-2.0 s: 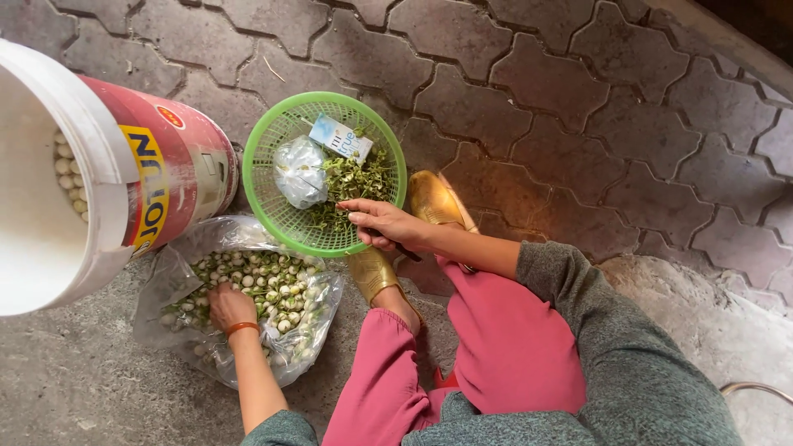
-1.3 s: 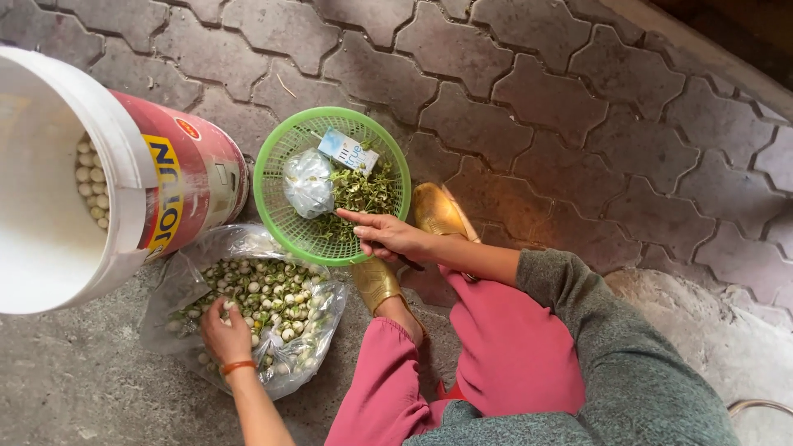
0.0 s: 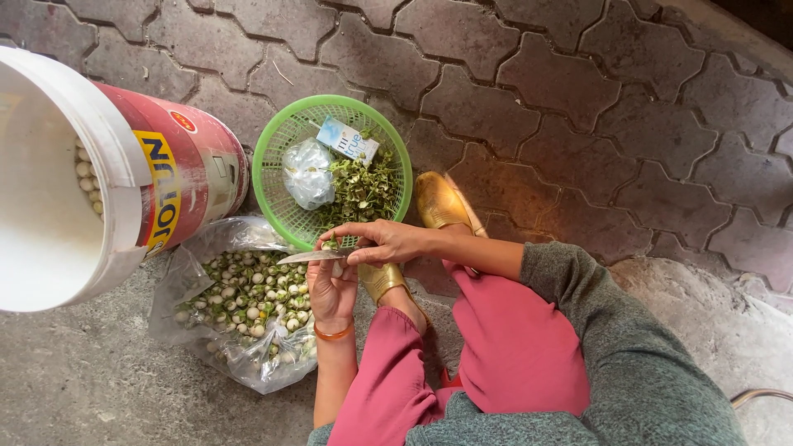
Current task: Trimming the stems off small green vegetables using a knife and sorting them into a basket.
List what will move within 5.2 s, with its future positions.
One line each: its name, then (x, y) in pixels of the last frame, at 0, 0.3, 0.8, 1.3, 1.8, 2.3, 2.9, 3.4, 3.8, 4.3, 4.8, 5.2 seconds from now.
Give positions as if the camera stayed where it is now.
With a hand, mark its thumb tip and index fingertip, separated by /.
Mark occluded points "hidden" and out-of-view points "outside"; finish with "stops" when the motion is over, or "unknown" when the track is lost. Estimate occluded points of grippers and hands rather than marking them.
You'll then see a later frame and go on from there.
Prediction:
small knife with dark handle: (327, 254) (327, 254) (324, 252) (344, 234) (343, 242) (360, 230) (340, 256) (359, 234) (360, 232) (362, 235) (347, 250) (317, 262)
small round eggplant: (330, 247) (330, 246) (341, 248) (329, 240) (321, 249) (288, 267) (317, 256) hidden hidden hidden hidden hidden
small round eggplant: hidden hidden hidden hidden hidden hidden hidden hidden hidden (251, 299) (328, 252) (320, 255)
left hand: (328, 256)/(325, 238) (328, 255)/(327, 236) (336, 255)/(337, 246) (328, 244)/(320, 234) (312, 250)/(323, 237) (278, 270)/(279, 266) (308, 260)/(314, 248) (298, 263)/(292, 262) (265, 306)/(262, 301) (248, 301)/(246, 290) (326, 261)/(319, 244) (318, 264)/(312, 250)
right hand: (350, 260)/(322, 238) (349, 261)/(323, 239) (349, 255)/(334, 245) (347, 239)/(324, 227) (345, 244)/(323, 238) (347, 224)/(342, 203) (345, 257)/(318, 244) (350, 224)/(332, 216) (350, 225)/(335, 220) (349, 228)/(332, 214) (340, 263)/(317, 237) (339, 266)/(311, 243)

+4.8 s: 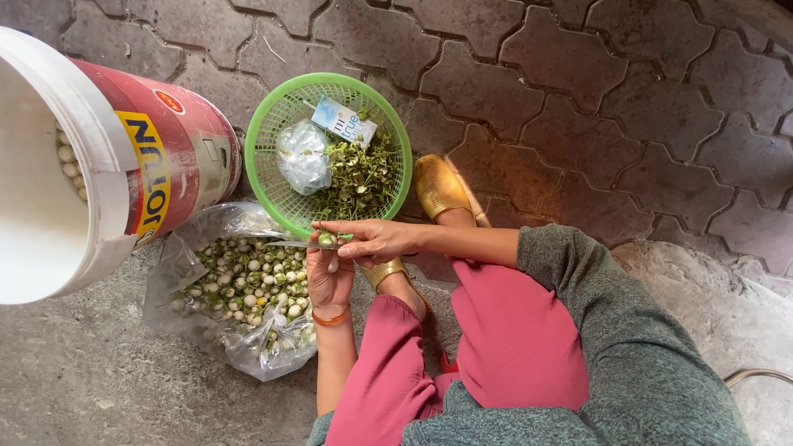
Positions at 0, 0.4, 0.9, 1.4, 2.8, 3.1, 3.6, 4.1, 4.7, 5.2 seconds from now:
small knife with dark handle: (347, 239) (318, 253) (320, 239) hidden (351, 228) (342, 232) (326, 240) (349, 223) (358, 222) (347, 226)
small round eggplant: (327, 240) (319, 244) (330, 240) (327, 232) (265, 297) (328, 260) (346, 260) (341, 259) (327, 262) (321, 262)
small round eggplant: hidden hidden hidden hidden (252, 270) (315, 228) (337, 229) (330, 226) (323, 229) (320, 230)
left hand: (325, 250)/(318, 233) (318, 253)/(311, 239) (325, 249)/(321, 233) (321, 235)/(324, 218) (252, 271)/(248, 268) (317, 233)/(311, 220) (342, 234)/(337, 219) (327, 235)/(331, 221) (317, 236)/(317, 220) (309, 236)/(311, 222)
right hand: (341, 253)/(317, 226) (341, 256)/(311, 234) (339, 242)/(324, 234) (341, 227)/(319, 214) (346, 224)/(327, 211) (341, 242)/(314, 218) (353, 243)/(327, 220) (352, 229)/(333, 218) (353, 219)/(334, 205) (348, 229)/(325, 215)

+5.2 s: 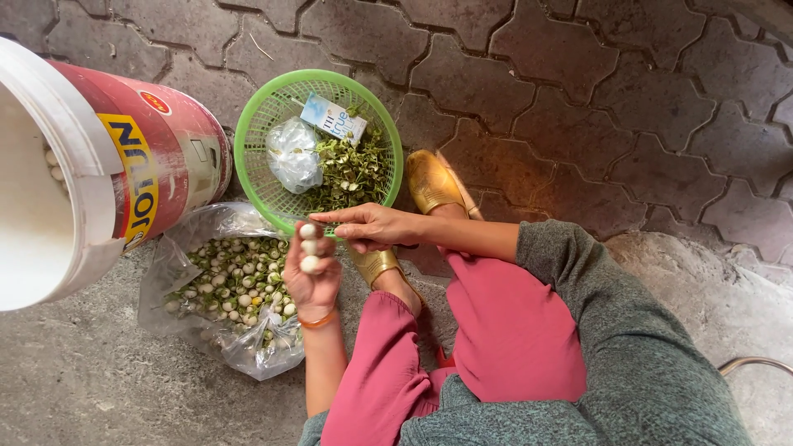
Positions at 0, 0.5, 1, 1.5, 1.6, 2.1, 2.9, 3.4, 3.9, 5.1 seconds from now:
small knife with dark handle: (335, 227) (345, 222) (342, 214) (340, 216) (341, 214) (332, 230) (310, 242) (307, 247) (324, 227) (322, 236)
small round eggplant: hidden hidden hidden (270, 296) (262, 298) (248, 266) (311, 237) (323, 237) (327, 237) (306, 231)
left hand: (297, 238)/(299, 223) (19, 191)/(17, 185) (286, 299)/(274, 291) (281, 297)/(269, 292) (272, 297)/(260, 292) (252, 266)/(238, 260) (309, 245)/(304, 235) (315, 243)/(315, 226) (324, 241)/(322, 225) (302, 235)/(301, 225)
right hand: (335, 230)/(312, 216) (342, 228)/(321, 214) (342, 216)/(325, 209) (340, 219)/(323, 212) (342, 217)/(324, 209) (334, 234)/(312, 218) (340, 245)/(312, 226) (338, 246)/(321, 232) (338, 228)/(327, 220) (326, 244)/(300, 223)

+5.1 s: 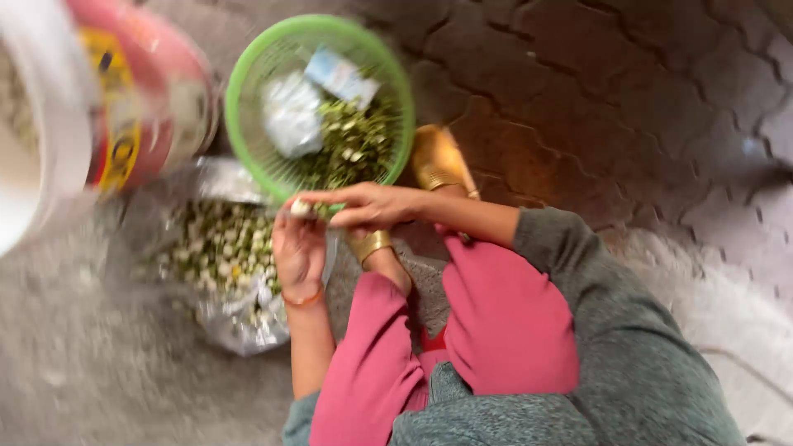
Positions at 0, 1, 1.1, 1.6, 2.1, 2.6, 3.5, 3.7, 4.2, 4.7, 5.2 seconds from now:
small knife with dark handle: (325, 216) (336, 186) (335, 187) (341, 180) (326, 212) (306, 229) (326, 207) (335, 184) (341, 186) (326, 216) (342, 189)
small round eggplant: hidden hidden hidden (259, 261) (313, 202) (308, 211) (323, 207) (315, 196) (308, 219) (308, 218) hidden
left hand: (296, 212)/(295, 201) (287, 286)/(277, 273) (285, 281)/(276, 273) (269, 262)/(256, 254) (315, 213)/(305, 190) (309, 220)/(306, 200) (321, 215)/(318, 199) (307, 204)/(313, 185) (295, 222)/(299, 206) (294, 219)/(304, 208) (212, 266)/(210, 262)
right hand: (330, 225)/(301, 200) (341, 191)/(318, 169) (339, 190)/(316, 173) (342, 187)/(324, 164) (333, 215)/(302, 187) (328, 237)/(289, 205) (344, 206)/(316, 195) (342, 198)/(319, 160) (349, 192)/(324, 177) (344, 221)/(310, 207) (348, 195)/(323, 180)

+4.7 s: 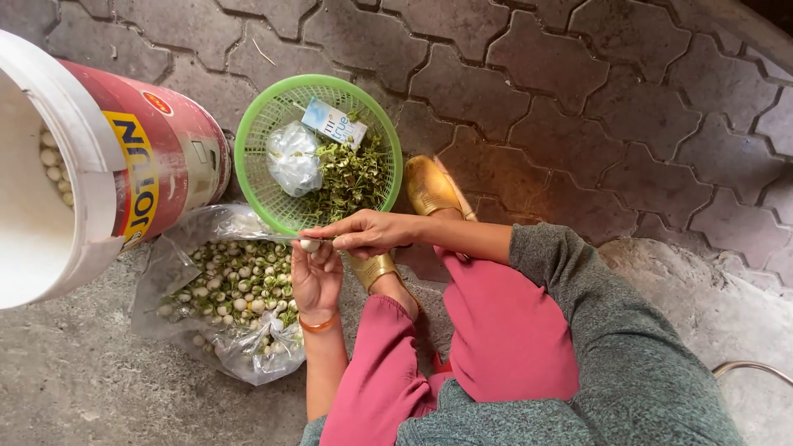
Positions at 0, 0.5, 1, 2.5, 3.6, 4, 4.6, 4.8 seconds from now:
small knife with dark handle: (317, 239) (335, 215) (336, 217) (307, 254) (327, 238) (345, 220) (333, 229) (323, 214)
small round eggplant: hidden hidden hidden (315, 246) (313, 236) (314, 234) (316, 237) (321, 224)
left hand: (297, 245)/(305, 234) (229, 294)/(228, 291) (233, 296)/(232, 307) (311, 255)/(306, 242) (314, 244)/(305, 232) (310, 242)/(304, 225) (305, 241)/(313, 224) (318, 233)/(313, 213)
right hand: (333, 243)/(303, 231) (340, 220)/(319, 208) (339, 223)/(319, 208) (328, 260)/(299, 240) (329, 242)/(305, 225) (333, 211)/(316, 199) (336, 228)/(310, 220) (343, 226)/(315, 197)

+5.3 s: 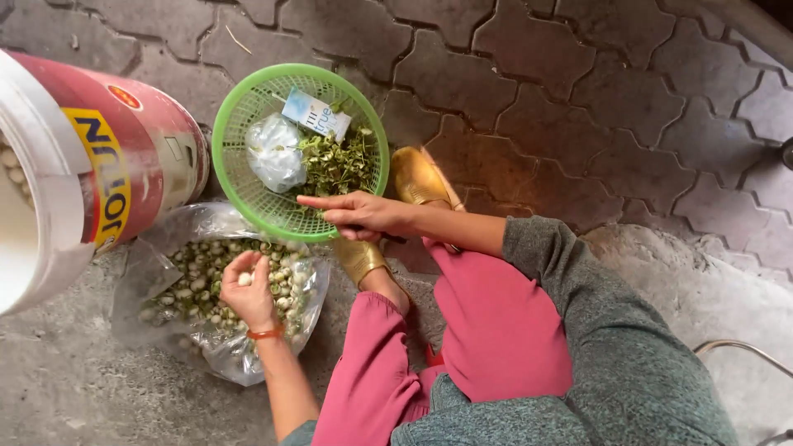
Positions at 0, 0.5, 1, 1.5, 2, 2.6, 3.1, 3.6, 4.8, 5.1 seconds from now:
small knife with dark handle: (330, 213) (333, 207) (318, 234) (296, 254) (303, 238) (309, 222) (335, 207) (345, 211) (304, 239) (298, 243)
small round eggplant: hidden hidden (243, 261) (298, 245) (313, 234) (307, 231) hidden hidden hidden hidden
left hand: (267, 255)/(249, 253) (255, 297)/(250, 289) (243, 265)/(238, 254) (298, 255)/(291, 243) (309, 234)/(312, 221) (298, 235)/(308, 224) (258, 268)/(254, 263) (266, 292)/(258, 289) (304, 241)/(304, 228) (305, 247)/(306, 233)
right hand: (328, 215)/(303, 200) (330, 211)/(308, 191) (318, 241)/(294, 221) (324, 253)/(289, 231) (331, 215)/(315, 214) (327, 222)/(302, 217) (333, 205)/(313, 191) (335, 207)/(317, 184) (328, 246)/(295, 221) (329, 245)/(300, 227)

